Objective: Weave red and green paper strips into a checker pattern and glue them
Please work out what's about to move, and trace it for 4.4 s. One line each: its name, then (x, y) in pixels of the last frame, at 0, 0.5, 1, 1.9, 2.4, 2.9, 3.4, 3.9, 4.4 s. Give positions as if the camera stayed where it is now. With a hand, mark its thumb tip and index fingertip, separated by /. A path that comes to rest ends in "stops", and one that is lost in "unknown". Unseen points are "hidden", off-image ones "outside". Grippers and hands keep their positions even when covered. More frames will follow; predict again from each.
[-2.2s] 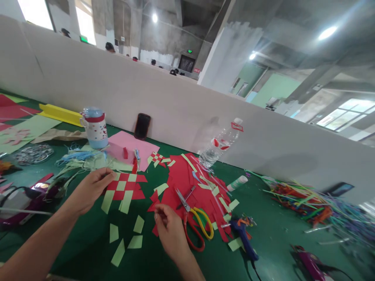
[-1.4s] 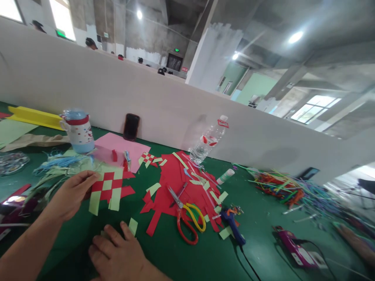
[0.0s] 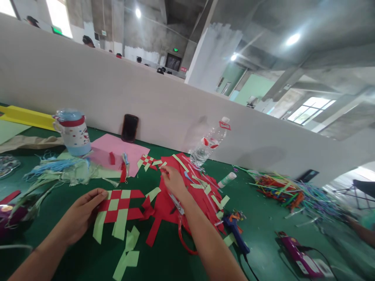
large red and green woven paper piece: (115, 207) (116, 205) (115, 204) (113, 209) (114, 209) (116, 208) (117, 208) (121, 219) (124, 217)
small green paper offcut: (157, 162) (157, 162) (158, 162) (168, 184) (170, 181) stops
right hand: (161, 172)/(158, 167) (157, 162)/(159, 158) (157, 161)/(159, 158) (165, 187)/(162, 181) (159, 201)/(154, 200) (156, 202)/(151, 201) (153, 201)/(150, 198) (154, 205)/(150, 193) (155, 202)/(145, 196)

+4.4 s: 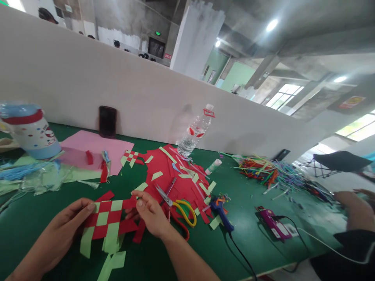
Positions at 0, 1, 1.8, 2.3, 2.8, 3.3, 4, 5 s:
large red and green woven paper piece: (105, 220) (92, 223) outside hidden outside outside (70, 261) (70, 261)
right hand: (138, 200)/(130, 194) (130, 204)/(132, 196) outside/(87, 259) (98, 201)/(95, 189) (112, 237)/(118, 206) (130, 223)/(121, 213) (130, 244)/(132, 250) (148, 201)/(147, 193)

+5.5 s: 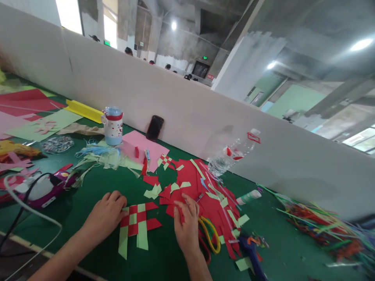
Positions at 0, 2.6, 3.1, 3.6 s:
large red and green woven paper piece: (135, 220) (142, 232) (135, 230) (137, 234)
right hand: (178, 207)/(174, 202) (171, 228)/(164, 224) (154, 243)/(161, 223) (179, 241)/(179, 219)

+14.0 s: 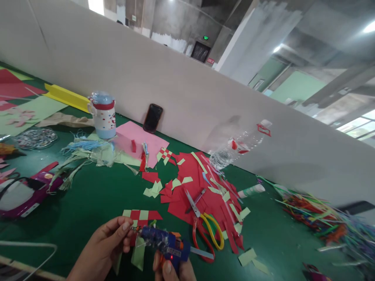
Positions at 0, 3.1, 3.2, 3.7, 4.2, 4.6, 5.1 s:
blue hot glue gun: hidden hidden hidden (170, 219) (237, 226) (235, 228) (232, 234)
small white bead: (131, 223) hidden hidden (116, 217) (114, 218) (122, 221) (118, 215)

